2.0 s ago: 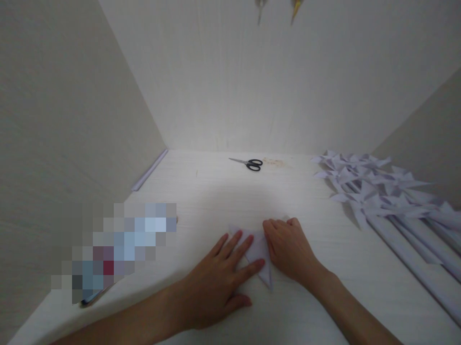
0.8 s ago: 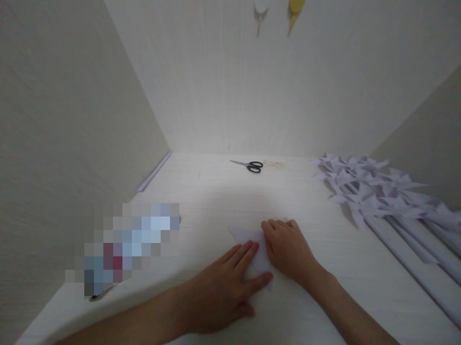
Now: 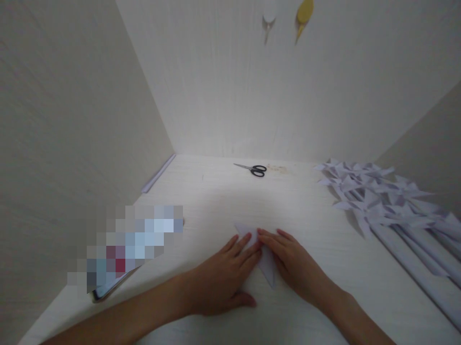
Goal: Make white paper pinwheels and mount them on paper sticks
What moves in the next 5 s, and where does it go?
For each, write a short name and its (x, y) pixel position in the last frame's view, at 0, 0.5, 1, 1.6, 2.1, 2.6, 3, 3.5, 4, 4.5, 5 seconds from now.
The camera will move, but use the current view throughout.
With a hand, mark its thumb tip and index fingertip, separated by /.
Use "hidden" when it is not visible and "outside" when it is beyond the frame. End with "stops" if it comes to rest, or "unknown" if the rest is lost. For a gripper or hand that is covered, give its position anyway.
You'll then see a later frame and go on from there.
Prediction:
white paper square: (262, 249) (261, 248) (261, 249) (264, 244) (267, 240) (265, 244) (275, 250) (272, 234) (254, 210) (243, 205) (245, 201)
left hand: (256, 309)/(267, 252) (249, 300)/(265, 255) (250, 291)/(259, 252) (244, 293)/(257, 253) (260, 243)/(251, 214) (260, 232)/(257, 235) (268, 245)/(263, 255) (252, 216)/(246, 227) (259, 222)/(257, 218) (242, 208)/(244, 205) (247, 211)/(247, 207)
right hand: (277, 252)/(256, 238) (274, 250)/(256, 233) (274, 250)/(257, 233) (269, 248)/(266, 226) (268, 244)/(267, 221) (268, 242)/(267, 233) (276, 232)/(277, 230) (291, 223)/(295, 228) (270, 233)/(273, 236) (266, 170)/(265, 172) (257, 174)/(256, 173)

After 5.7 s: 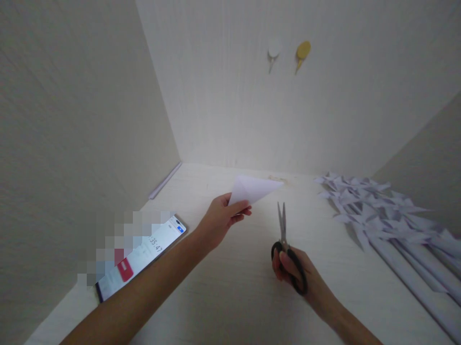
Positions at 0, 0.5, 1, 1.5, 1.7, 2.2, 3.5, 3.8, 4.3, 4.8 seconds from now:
white paper square: (251, 190) (261, 200) (261, 202) (261, 201) (260, 203) (261, 206) (244, 199) (240, 202) stops
black-handled scissors: (285, 247) (275, 263) (274, 262) (273, 262) (274, 264) (274, 265) (298, 226) (279, 191) (263, 185) (261, 183)
left hand: (250, 201)/(250, 201) (260, 213)/(261, 209) (259, 214)/(260, 209) (258, 214)/(260, 210) (258, 215)/(260, 210) (256, 218)/(260, 211) (248, 210)/(242, 202) (240, 206)/(239, 205) (244, 213)/(240, 207) (245, 214)/(241, 210)
right hand: (278, 253)/(280, 272) (264, 274)/(277, 289) (261, 276)/(277, 291) (263, 276)/(278, 294) (264, 279)/(279, 298) (264, 281)/(279, 300) (285, 231)/(290, 249) (284, 196)/(287, 197) (268, 187)/(270, 186) (271, 187)/(267, 185)

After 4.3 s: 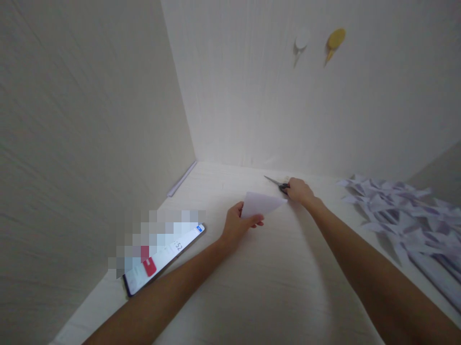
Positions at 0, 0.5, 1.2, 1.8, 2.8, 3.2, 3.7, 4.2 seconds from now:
white paper square: (259, 204) (260, 205) (289, 234) (279, 231) (286, 247) (285, 245) (281, 239) (281, 238)
left hand: (264, 215)/(258, 208) (265, 217)/(260, 212) (279, 233)/(284, 243) (264, 215)/(274, 234) (280, 244)/(278, 244) (280, 250)/(280, 248) (278, 243)/(275, 242) (279, 241)/(277, 240)
right hand: (286, 188)/(288, 187) (289, 189)/(284, 186) (307, 228)/(304, 233) (299, 241)/(299, 229) (303, 234)/(301, 239) (302, 235)/(298, 238) (300, 211)/(296, 215) (284, 188)/(286, 188)

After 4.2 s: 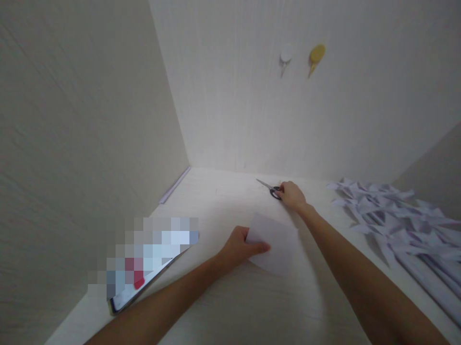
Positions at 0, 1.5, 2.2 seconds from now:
white paper square: (272, 243) (259, 200) (262, 206)
black-handled scissors: (272, 190) (290, 280) (288, 281)
left hand: (270, 247)/(268, 245) (256, 198)/(260, 194) (260, 202)/(262, 201)
right hand: (277, 192)/(278, 192) (286, 294)/(279, 293) (282, 291)/(279, 296)

